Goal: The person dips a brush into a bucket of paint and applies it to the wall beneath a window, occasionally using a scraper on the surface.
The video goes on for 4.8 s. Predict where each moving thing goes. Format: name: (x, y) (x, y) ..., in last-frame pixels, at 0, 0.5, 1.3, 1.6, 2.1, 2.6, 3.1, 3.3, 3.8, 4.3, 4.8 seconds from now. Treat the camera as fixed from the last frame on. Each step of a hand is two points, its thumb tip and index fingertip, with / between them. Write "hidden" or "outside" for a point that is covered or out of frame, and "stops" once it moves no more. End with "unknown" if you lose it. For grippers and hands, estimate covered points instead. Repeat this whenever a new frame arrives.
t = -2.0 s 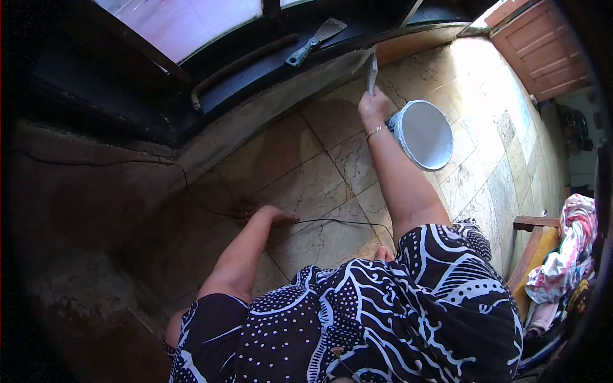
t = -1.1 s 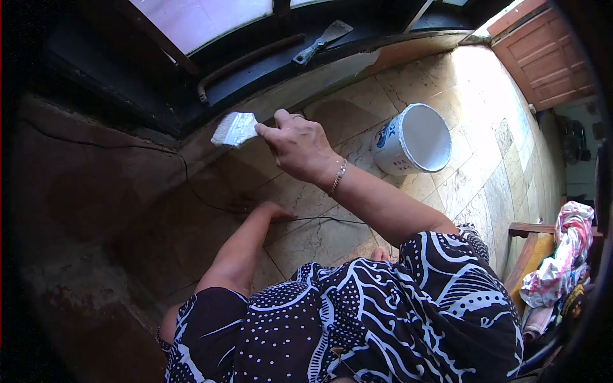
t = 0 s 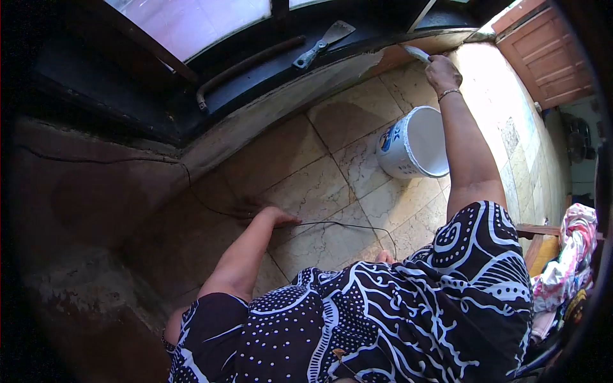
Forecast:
white paintbrush: (416, 53) (361, 65) (300, 92) (234, 132) (220, 149) (186, 171) (143, 165) (81, 162) (90, 162) (125, 177) (77, 163)
left hand: (301, 223)/(284, 219) (296, 223)/(280, 213) (303, 220)/(289, 212) (302, 217)/(289, 209) (263, 239)/(247, 234) (211, 284)/(192, 261) (224, 262)/(206, 241) (224, 260)/(205, 241) (223, 261)/(206, 246) (222, 266)/(208, 256) (223, 264)/(214, 255)
right hand: (431, 61)/(429, 59) (375, 78)/(375, 74) (314, 105)/(316, 104) (247, 147)/(250, 140) (241, 162)/(244, 157) (210, 180)/(210, 173) (160, 169)/(163, 163) (97, 162)/(102, 147) (129, 182)/(118, 169) (160, 195)/(151, 177) (111, 181)/(100, 167)

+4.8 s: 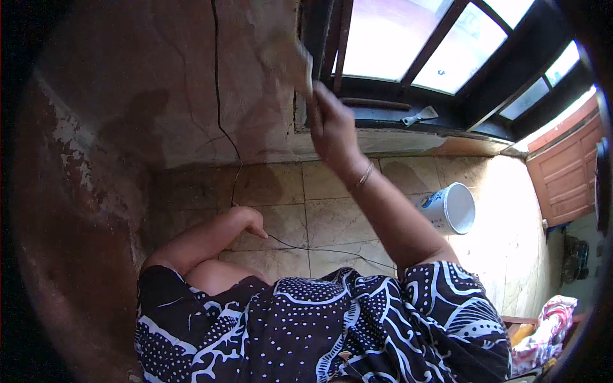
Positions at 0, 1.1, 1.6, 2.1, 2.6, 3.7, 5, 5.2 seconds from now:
white paintbrush: (296, 64) (277, 65) (270, 88) (295, 39) (272, 88) (292, 132) (261, 167) (262, 160)
left hand: (265, 237)/(254, 229) (261, 241)/(251, 231) (262, 240)/(251, 230) (263, 238)/(253, 227) (264, 238)/(251, 230) (263, 240)/(250, 232) (262, 243)/(252, 236) (255, 248)/(246, 239)
right hand: (314, 97)/(311, 84) (313, 106)/(297, 74) (301, 100)/(296, 98) (324, 88)/(313, 51) (307, 111)/(303, 96) (312, 140)/(310, 141) (277, 180)/(275, 177) (277, 173)/(277, 172)

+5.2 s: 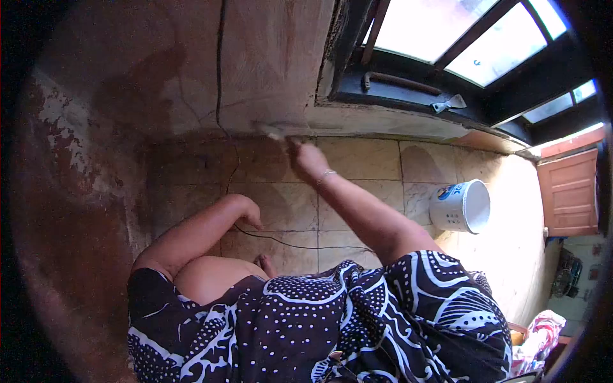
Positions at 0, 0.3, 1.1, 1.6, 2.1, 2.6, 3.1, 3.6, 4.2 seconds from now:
white paintbrush: (274, 133) (345, 136) (367, 145) (320, 133) (317, 139) (326, 136) (321, 134) (289, 118) (271, 127)
left hand: (261, 230)/(251, 219) (263, 230)/(251, 219) (262, 231)/(248, 220) (268, 230)/(251, 221) (266, 229)/(254, 220) (266, 228)/(255, 218) (264, 227)/(253, 217) (266, 224)/(259, 216) (273, 217)/(265, 210)
right hand: (290, 149)/(289, 147) (352, 156)/(352, 149) (372, 164)/(373, 157) (336, 146)/(335, 141) (335, 149)/(329, 143) (343, 144)/(345, 145) (339, 141)/(338, 141) (313, 128)/(313, 129) (287, 136)/(290, 135)

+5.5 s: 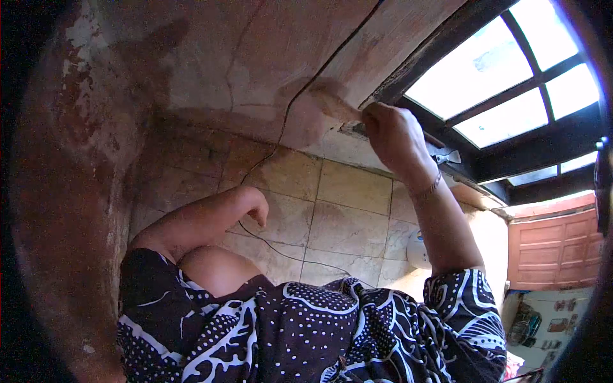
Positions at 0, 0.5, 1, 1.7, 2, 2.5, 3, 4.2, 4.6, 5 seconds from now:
white paintbrush: (337, 106) (460, 36) (327, 131) (326, 148) (339, 128) (330, 149) (288, 89) (336, 49) (357, 66) (315, 143)
left hand: (265, 230)/(252, 220) (258, 226)/(252, 216) (249, 227)/(244, 215) (250, 231)/(240, 221) (253, 229)/(244, 219) (250, 232)/(243, 221) (249, 232)/(242, 221) (246, 237)/(239, 226) (248, 237)/(240, 226) (245, 236)/(234, 225)
right hand: (370, 116)/(372, 118) (474, 106)/(481, 74) (340, 170)/(346, 142) (340, 189)/(344, 162) (356, 177)/(370, 143) (358, 194)/(350, 174) (303, 102)/(303, 92) (379, 60)/(375, 52) (357, 126)/(357, 102) (323, 162)/(321, 156)

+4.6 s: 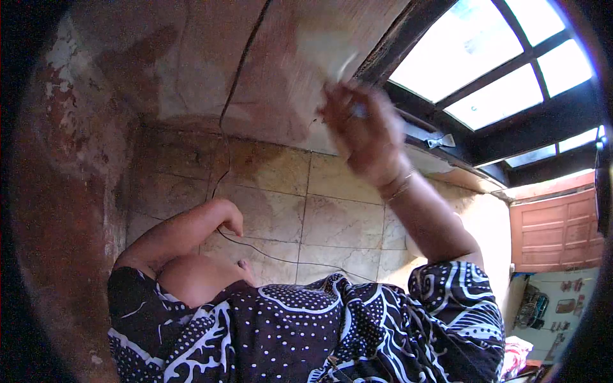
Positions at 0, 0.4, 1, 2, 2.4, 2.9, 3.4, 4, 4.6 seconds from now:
white paintbrush: (328, 50) (299, 136) (303, 143) outside (301, 30) (285, 77) (304, 84) (323, 92) hidden
right hand: (333, 113)/(331, 87) (309, 155)/(307, 148) (308, 146)/(303, 140) outside unknown

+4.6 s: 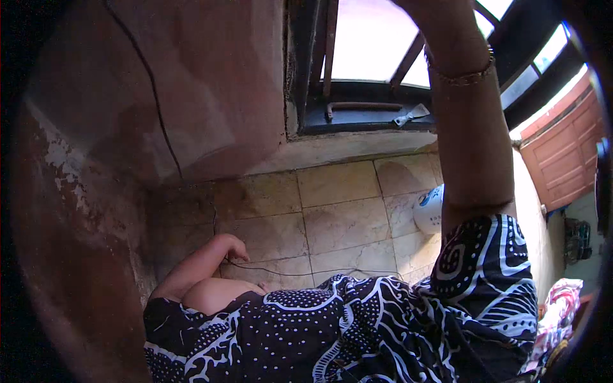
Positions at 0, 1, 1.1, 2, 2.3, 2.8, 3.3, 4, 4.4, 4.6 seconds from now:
white paintbrush: hidden (345, 52) (368, 16) outside (311, 127) (315, 62) (306, 131) (314, 156) (390, 146) (334, 154)
left hand: (249, 260)/(238, 255) (247, 269)/(234, 264) (248, 267)/(234, 263) (242, 262)/(231, 263) (252, 264)/(244, 265) (253, 256)/(250, 261) (246, 264)/(234, 263) (258, 257)/(242, 252) (258, 252)/(241, 248) (262, 249)/(247, 243)
right hand: outside (367, 91)/(381, 82) (385, 44)/(402, 41) (356, 26)/(372, 21) (325, 140)/(331, 137) (327, 89)/(336, 87) (313, 151)/(321, 148) (319, 178)/(316, 173) (387, 161)/(385, 153) (337, 179)/(337, 176)

